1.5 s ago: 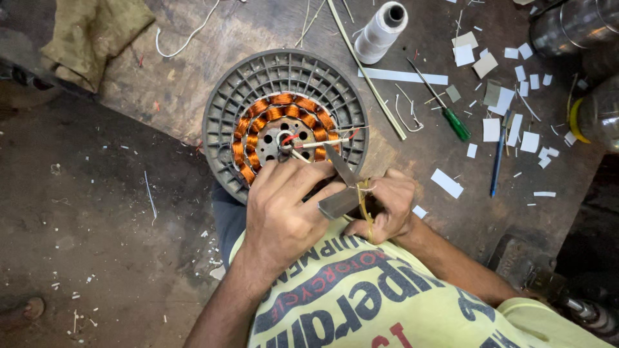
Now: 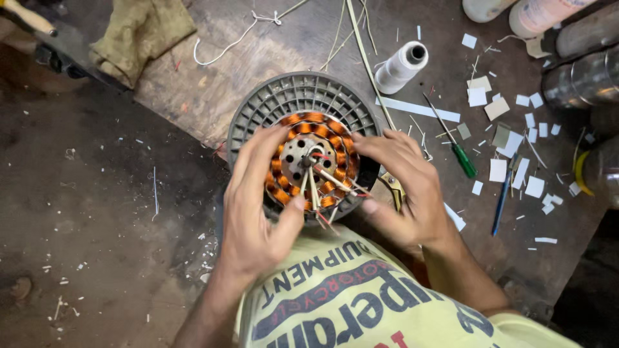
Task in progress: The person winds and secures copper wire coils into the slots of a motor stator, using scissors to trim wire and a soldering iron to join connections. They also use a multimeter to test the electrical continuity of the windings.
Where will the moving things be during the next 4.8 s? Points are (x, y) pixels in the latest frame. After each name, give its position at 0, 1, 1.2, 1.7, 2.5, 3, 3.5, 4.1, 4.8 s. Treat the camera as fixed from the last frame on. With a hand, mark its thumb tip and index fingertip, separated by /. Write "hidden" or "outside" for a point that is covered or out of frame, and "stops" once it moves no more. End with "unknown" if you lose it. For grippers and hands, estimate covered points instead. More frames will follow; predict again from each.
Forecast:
left hand: (298, 201)/(280, 124) (303, 166)/(301, 158) (302, 167)/(299, 158) (313, 174)/(305, 166) (311, 193)/(314, 184) (314, 186)/(312, 177) (296, 203)/(256, 147) (321, 204)/(315, 194) (305, 188)/(298, 178)
right hand: (365, 203)/(357, 144) (331, 195)/(332, 174) (322, 184)/(331, 172) (329, 185)/(332, 174) (325, 200)/(333, 190) (325, 201)/(329, 179) (363, 221)/(380, 150) (366, 195)/(350, 193) (333, 187)/(324, 172)

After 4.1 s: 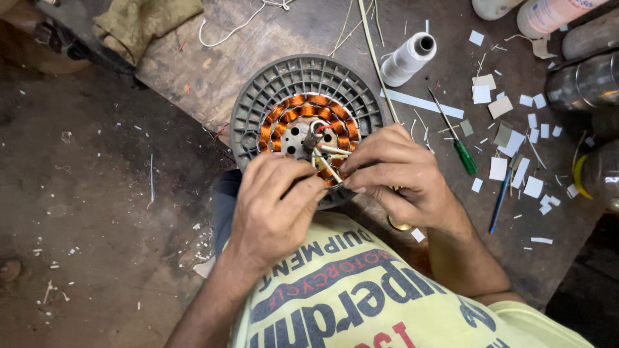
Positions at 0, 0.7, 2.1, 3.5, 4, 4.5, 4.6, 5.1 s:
copper-wound stator with lead wires: (309, 140) (308, 139) (307, 139) (307, 117) (295, 154) (305, 139) stops
left hand: (323, 194)/(319, 182) (308, 176)/(302, 165) (313, 181)/(308, 162) unknown
right hand: (369, 186)/(353, 183) (336, 177)/(328, 161) (336, 175)/(338, 164) (300, 203)/(290, 173) (324, 212)/(319, 180) (346, 191)/(353, 173) (344, 189)/(350, 176) (327, 190)/(326, 171)

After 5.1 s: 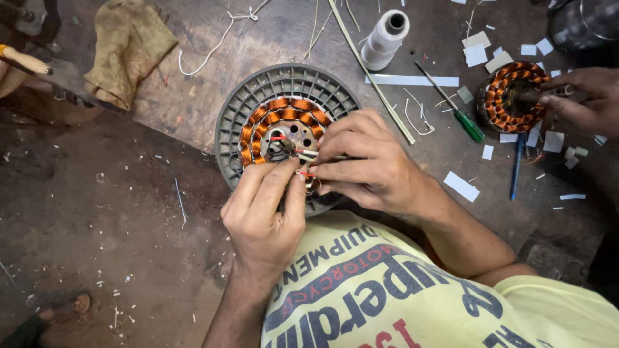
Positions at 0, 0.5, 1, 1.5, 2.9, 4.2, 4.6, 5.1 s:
copper-wound stator with lead wires: (287, 144) (288, 148) (299, 154) (299, 156) (301, 144) stops
left hand: (297, 175)/(293, 161) (290, 174)/(293, 166) (300, 197)/(312, 194) (314, 205)/(305, 188) (299, 164)/(298, 156) (314, 169)/(313, 168) (306, 178)/(316, 173) (313, 183)/(324, 174)
right hand: (322, 188)/(316, 171) (319, 195)/(316, 185) (340, 205)/(336, 197) (341, 203)/(328, 178) (327, 181)/(323, 164) (330, 186)/(330, 174) (339, 191)/(344, 181) (334, 194)/(338, 178)

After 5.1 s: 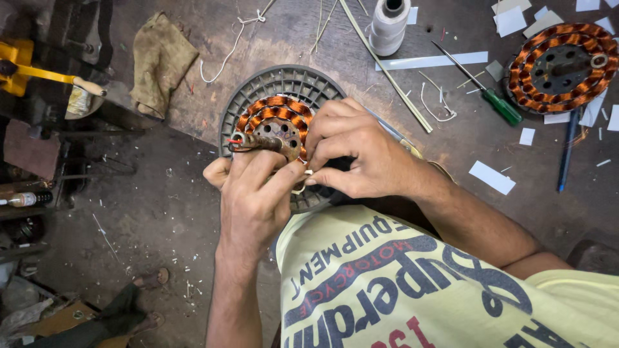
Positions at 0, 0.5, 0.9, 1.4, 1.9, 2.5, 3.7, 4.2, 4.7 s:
copper-wound stator with lead wires: (278, 138) (278, 138) (278, 138) (275, 139) (268, 138) (254, 147) hidden hidden (279, 66)
left hand: (293, 175)/(301, 166) (297, 170)/(291, 166) (312, 168)/(297, 165) (325, 195)/(268, 153) (307, 170)/(224, 136) (209, 121)/(209, 135) (288, 84)/(284, 72) (209, 185)/(208, 182) (259, 36)/(260, 29)
right hand: (314, 186)/(317, 170) (320, 171)/(318, 162) (324, 175)/(315, 163) (317, 175)/(309, 146) (296, 165)/(296, 150) (298, 140)/(309, 142) unknown

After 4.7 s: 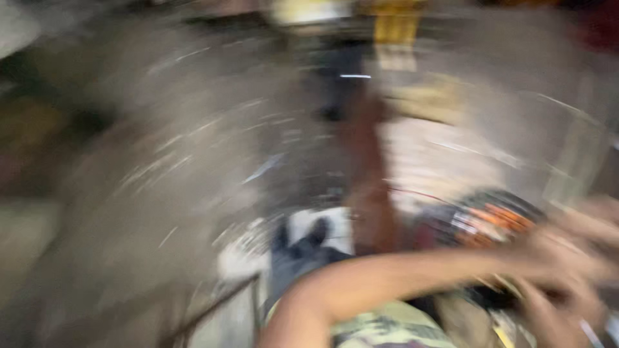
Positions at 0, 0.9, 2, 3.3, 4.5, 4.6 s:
copper-wound stator with lead wires: (493, 227) (540, 277) (530, 276) (544, 281) (546, 283) (541, 281)
left hand: outside (562, 263)/(576, 262) (558, 277)/(563, 261) (586, 282)/(588, 278) (605, 255)/(573, 256) (604, 256)/(571, 259)
right hand: (523, 284)/(532, 280) (528, 288)/(531, 275) (517, 296)/(532, 288) (519, 294)/(523, 287) (512, 295)/(520, 289) (508, 293)/(515, 286)

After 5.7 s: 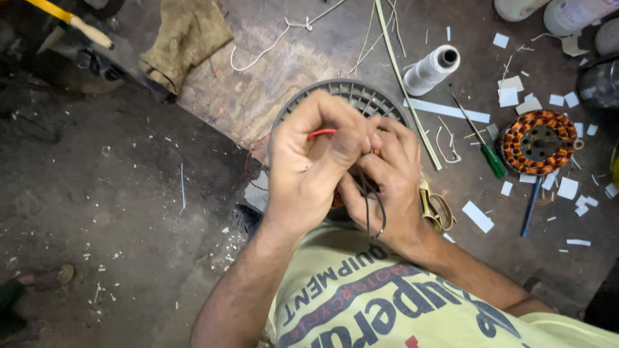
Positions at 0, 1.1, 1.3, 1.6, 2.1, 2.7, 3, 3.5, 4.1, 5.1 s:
copper-wound stator with lead wires: (340, 166) (343, 163) (337, 163) (325, 170) (314, 158) (313, 145) (319, 138) stops
knotted white string with hooked end: (289, 26) (289, 26) (289, 26) (289, 26) (289, 26) (289, 26) (289, 26) (265, 46) outside (400, 222)
left hand: (355, 135)/(350, 149) (365, 156)/(354, 147) (306, 206)/(294, 196) (282, 214)/(279, 206) (335, 224)/(338, 219) (328, 203)/(333, 198) (330, 210)/(337, 204) (322, 214)/(333, 204) (306, 216)/(303, 212) (441, 261)/(420, 209)
right hand: (339, 174)/(351, 162) (334, 198)/(356, 167) (336, 200)/(355, 165) (329, 202)/(349, 165) (324, 186)/(333, 158) (332, 170)/(337, 142) (360, 139)/(360, 111) (269, 48)/(261, 35) outside (428, 237)/(404, 219)

